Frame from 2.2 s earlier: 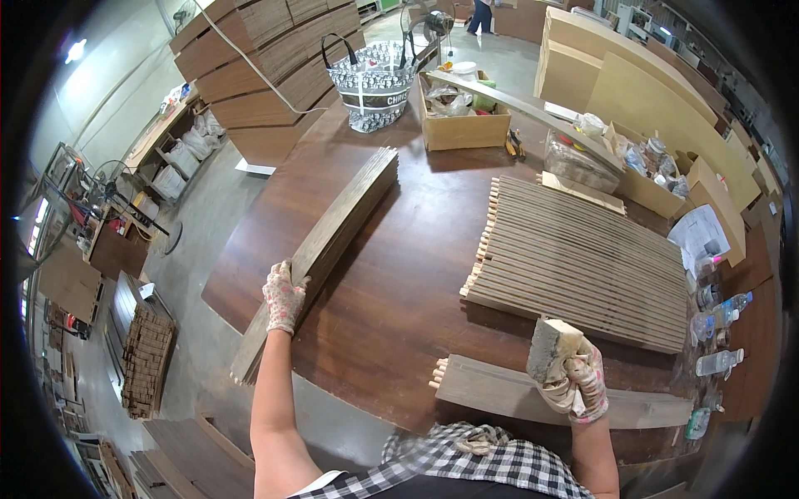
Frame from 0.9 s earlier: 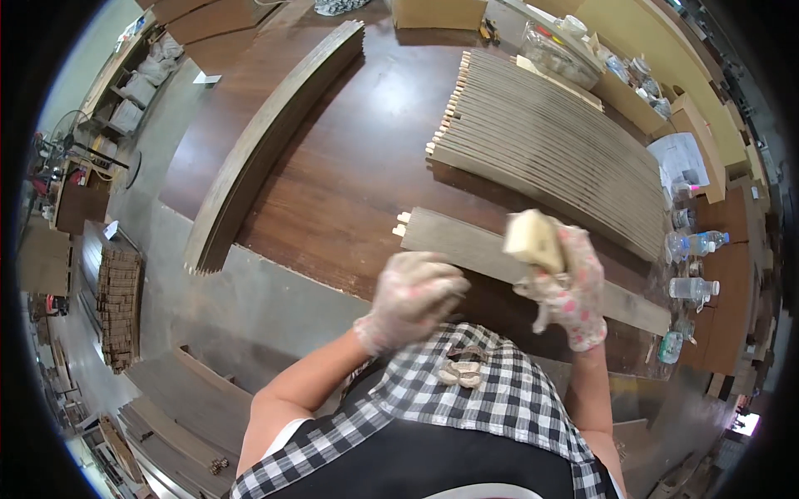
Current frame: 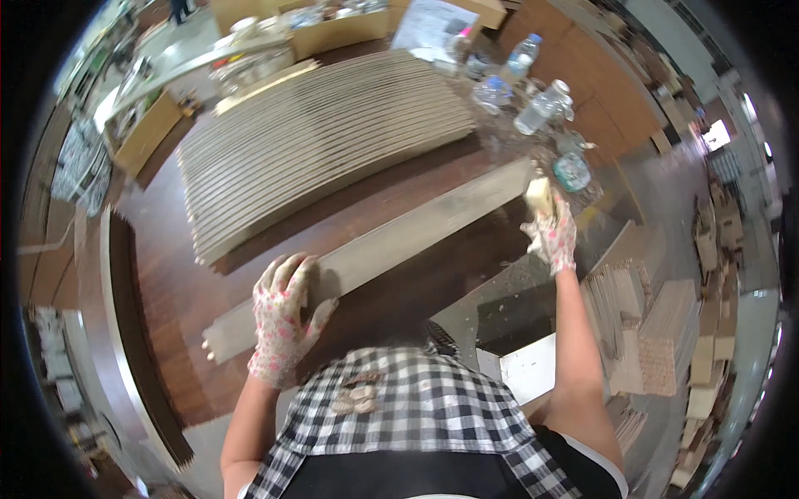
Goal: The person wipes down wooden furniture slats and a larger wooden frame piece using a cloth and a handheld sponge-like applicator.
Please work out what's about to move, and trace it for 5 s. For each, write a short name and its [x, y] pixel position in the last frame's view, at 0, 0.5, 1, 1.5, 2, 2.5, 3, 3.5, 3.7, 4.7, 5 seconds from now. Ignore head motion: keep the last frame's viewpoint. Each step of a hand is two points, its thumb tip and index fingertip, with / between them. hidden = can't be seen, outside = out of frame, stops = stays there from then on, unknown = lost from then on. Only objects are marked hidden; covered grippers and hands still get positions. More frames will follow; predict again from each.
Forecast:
yellow sponge block: [539, 197] [572, 178] [541, 160] [512, 140] [519, 137] [402, 176] [199, 331] [508, 148] [486, 107] [492, 157] [415, 177]
crumpled white cloth: [534, 237] [553, 212] [543, 206] [537, 173] [546, 172] [448, 209] [246, 329] [437, 200] [513, 154] [481, 206] [425, 231]
grey wooden slat with dowels: [387, 246] [402, 233] [399, 237] [405, 239] [395, 251] [355, 272] [374, 251] [369, 258] [374, 252] [364, 268] [364, 268]
left hand: [326, 301]/[311, 260] [294, 295]/[306, 259] [329, 305]/[317, 252] [325, 302]/[315, 259] [335, 312]/[318, 263] [346, 327]/[345, 302] [338, 329]/[339, 308] [330, 328]/[330, 309] [360, 306]/[335, 264] [220, 301]/[189, 274] [252, 297]/[227, 267]
right hand: [535, 214]/[550, 193] [566, 184]/[572, 175] [542, 173]/[550, 155] [515, 143]/[515, 127] [525, 144]/[525, 126] [416, 189]/[410, 151] [216, 331]/[205, 310] [517, 154]/[512, 133] [498, 117]/[494, 98] [473, 182]/[491, 153] [417, 208]/[441, 168]

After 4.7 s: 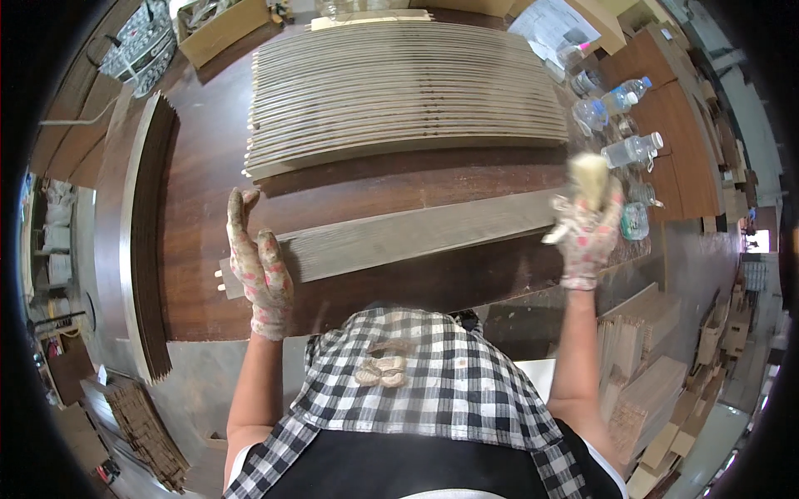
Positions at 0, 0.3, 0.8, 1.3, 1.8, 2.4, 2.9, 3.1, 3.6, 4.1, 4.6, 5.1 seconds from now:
yellow sponge block: [588, 180] [512, 169] [626, 141] [528, 99] [497, 105] [497, 110] [291, 262] [271, 291] [590, 221] [270, 236] [256, 277] [304, 195]
crumpled white cloth: [561, 222] [503, 226] [585, 180] [492, 161] [464, 168] [475, 177] [331, 304] [438, 287] [583, 256] [338, 280] [348, 262] [359, 242]
grey wooden slat with dowels: [406, 237] [406, 237] [423, 231] [138, 218] [136, 226] [133, 247] [122, 252] stops
left hand: [264, 231]/[234, 190] [302, 236]/[281, 194] [388, 266]/[388, 207] [145, 280]/[121, 273] [143, 283]/[123, 279] [145, 276]/[125, 273] [212, 261]/[211, 247] [219, 258]/[216, 242] [264, 253]/[262, 236] [400, 258]/[399, 227] [411, 255]/[420, 223] [394, 270]/[381, 228]
right hand: [563, 196]/[586, 175] [503, 200]/[540, 170] [611, 156]/[637, 144] [522, 129]/[542, 109] [488, 132]/[510, 108] [493, 143]/[509, 118] [311, 281]/[296, 240] [299, 307]/[278, 270] [588, 235]/[600, 217] [294, 255]/[282, 223] [279, 291]/[260, 263] [315, 209]/[311, 167]

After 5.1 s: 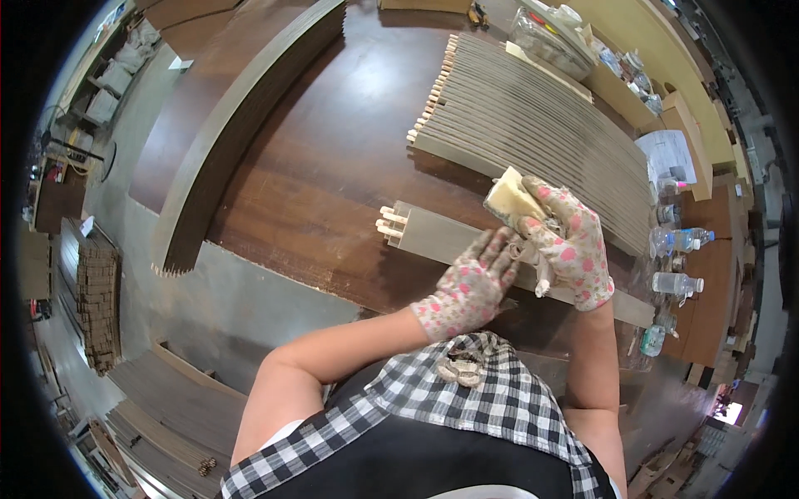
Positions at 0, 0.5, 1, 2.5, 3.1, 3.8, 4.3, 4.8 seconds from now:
yellow sponge block: [513, 201] [416, 202] [463, 164] [660, 330] [612, 275] [662, 291] [594, 241] [502, 230]
crumpled white cloth: [541, 264] hidden hidden [640, 356] [604, 324] [654, 322] [602, 288] [530, 280]
grey wooden slat with dowels: [531, 264] [531, 264] [531, 264] [576, 290] [575, 286] [577, 288] [548, 275] [535, 266]
left hand: [505, 295]/[515, 256] [493, 307]/[504, 285] [501, 298]/[509, 271] [513, 293]/[550, 281] [525, 292]/[548, 286] [529, 295]/[552, 290] [523, 312]/[540, 301] [510, 320]/[530, 306]
right hand: [522, 219]/[529, 184] [441, 222]/[450, 208] [478, 184]/[482, 178] [657, 340]/[663, 331] [611, 288]/[613, 281] [659, 294]/[665, 287] [593, 267]/[602, 233] [512, 251]/[513, 216]

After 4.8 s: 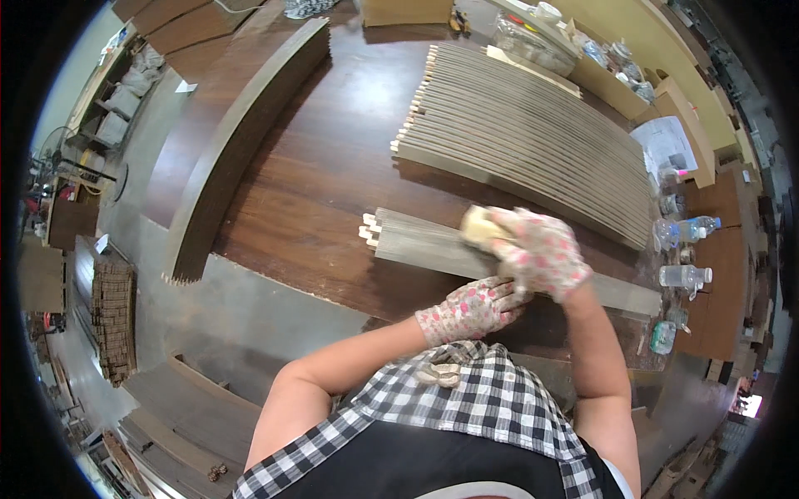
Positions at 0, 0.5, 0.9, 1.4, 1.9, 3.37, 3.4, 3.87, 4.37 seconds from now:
yellow sponge block: [483, 228] [592, 262] [635, 276] [676, 243] [602, 201] [450, 239] [427, 241] [528, 289] [660, 335]
crumpled white cloth: [514, 277] [602, 309] [635, 311] [662, 285] [590, 250] [467, 290] [449, 293] [534, 333] [636, 354]
grey wooden slat with dowels: [524, 264] [541, 275] [573, 282] [527, 231] [231, 111] [225, 121] stops
grey wooden slat with dowels: hidden hidden hidden [527, 268] [527, 268] [527, 268] [527, 268] [527, 268] [558, 284]
left hand: [501, 320]/[522, 306] [497, 313]/[514, 308] [521, 293]/[549, 259] [478, 251]/[483, 209] [223, 160]/[199, 146] [277, 165]/[270, 146] [283, 172]/[277, 153] [357, 189]/[358, 169] [468, 284]/[501, 242]
right hand: [495, 249]/[494, 214] [593, 275]/[602, 254] [633, 279]/[639, 271] [678, 258]/[684, 241] [608, 219]/[612, 198] [460, 262]/[469, 222] [437, 265]/[445, 222] [530, 310]/[546, 283] [646, 340]/[662, 341]

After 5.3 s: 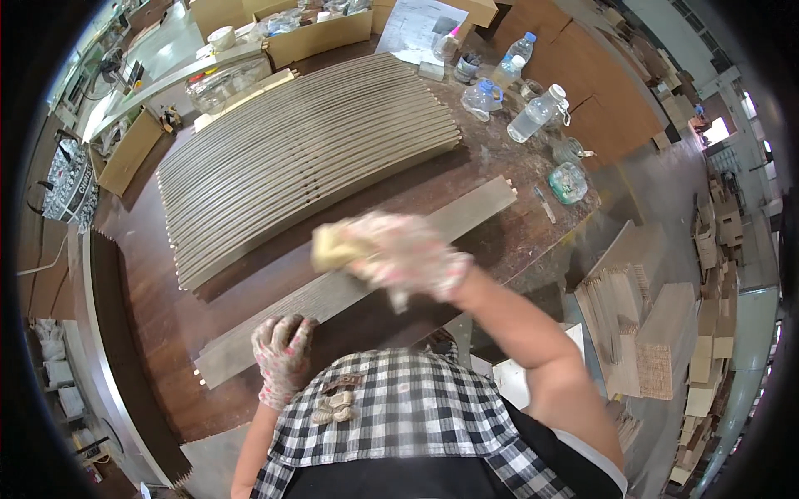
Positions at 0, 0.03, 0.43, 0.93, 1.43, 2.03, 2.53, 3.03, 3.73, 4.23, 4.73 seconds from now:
yellow sponge block: [337, 247] [311, 264] [429, 206] [501, 167] [231, 305] [284, 291] [356, 197] [272, 218] [289, 212] [242, 331] [370, 288]
crumpled white cloth: [397, 296] [372, 305] [467, 242] [519, 200] [280, 322] [335, 309] [403, 246] [311, 270] [322, 263] [286, 354] [407, 318]
grey wooden slat with dowels: [362, 277] [362, 276] [364, 276] [364, 271] [321, 295] [323, 294] [297, 306] [106, 347] [111, 349] [103, 364] [103, 364]
left hand: [305, 336]/[307, 319] [308, 340]/[310, 325] [309, 345]/[314, 330] [313, 347]/[315, 328] [342, 337]/[340, 317] [338, 339]/[342, 326] [321, 312]/[313, 281] [138, 397]/[119, 393] [134, 383]/[116, 383] [159, 361]/[142, 352] [231, 322]/[219, 304]
right hand: [368, 256]/[364, 228] [330, 277]/[324, 252] [431, 218]/[426, 201] [512, 177]/[512, 158] [244, 314]/[234, 286] [300, 302]/[285, 276] [373, 214]/[371, 173] [289, 237]/[283, 195] [303, 227]/[298, 191] [265, 339]/[241, 315] [395, 305]/[374, 273]

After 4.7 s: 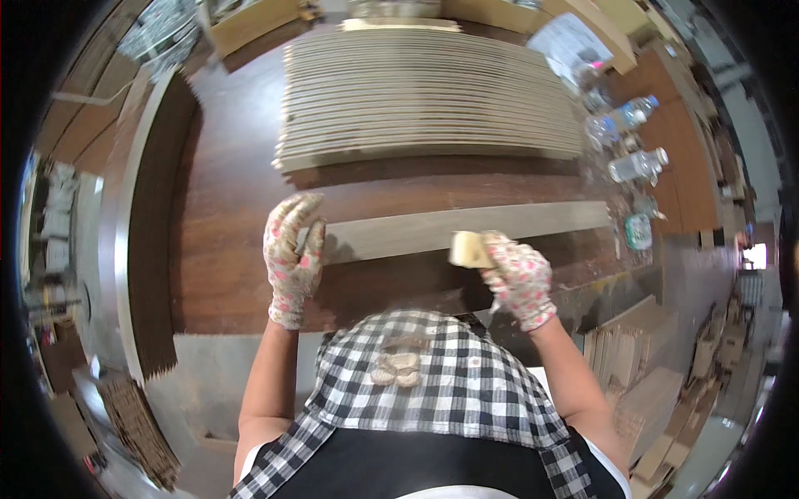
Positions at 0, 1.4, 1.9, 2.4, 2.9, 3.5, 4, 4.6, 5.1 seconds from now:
yellow sponge block: [472, 249] [540, 203] [600, 192] [262, 233] [585, 193] [544, 129] [487, 114] [470, 131] [280, 279]
crumpled white cloth: [497, 292] [554, 255] [605, 230] [318, 258] [603, 230] [533, 200] [477, 178] [469, 197] [334, 320]
grey wooden slat with dowels: [443, 228] [472, 232] [463, 233] [436, 236] [431, 237] [212, 208] [123, 207] [119, 209] [114, 231]
left hand: [318, 225]/[316, 199] [382, 267]/[398, 218] [393, 276]/[405, 244] [408, 294]/[423, 280] [422, 274]/[433, 248] [209, 258]/[178, 227] [133, 249]/[112, 244] [129, 252]/[108, 242] [187, 235]/[175, 218]
right hand: [486, 275]/[486, 236] [543, 214]/[541, 206] [602, 205]/[607, 189] [279, 245]/[279, 219] [589, 202]/[595, 182] [549, 164]/[557, 135] [492, 138]/[497, 115] [478, 153]/[484, 126] [308, 295]/[285, 260]

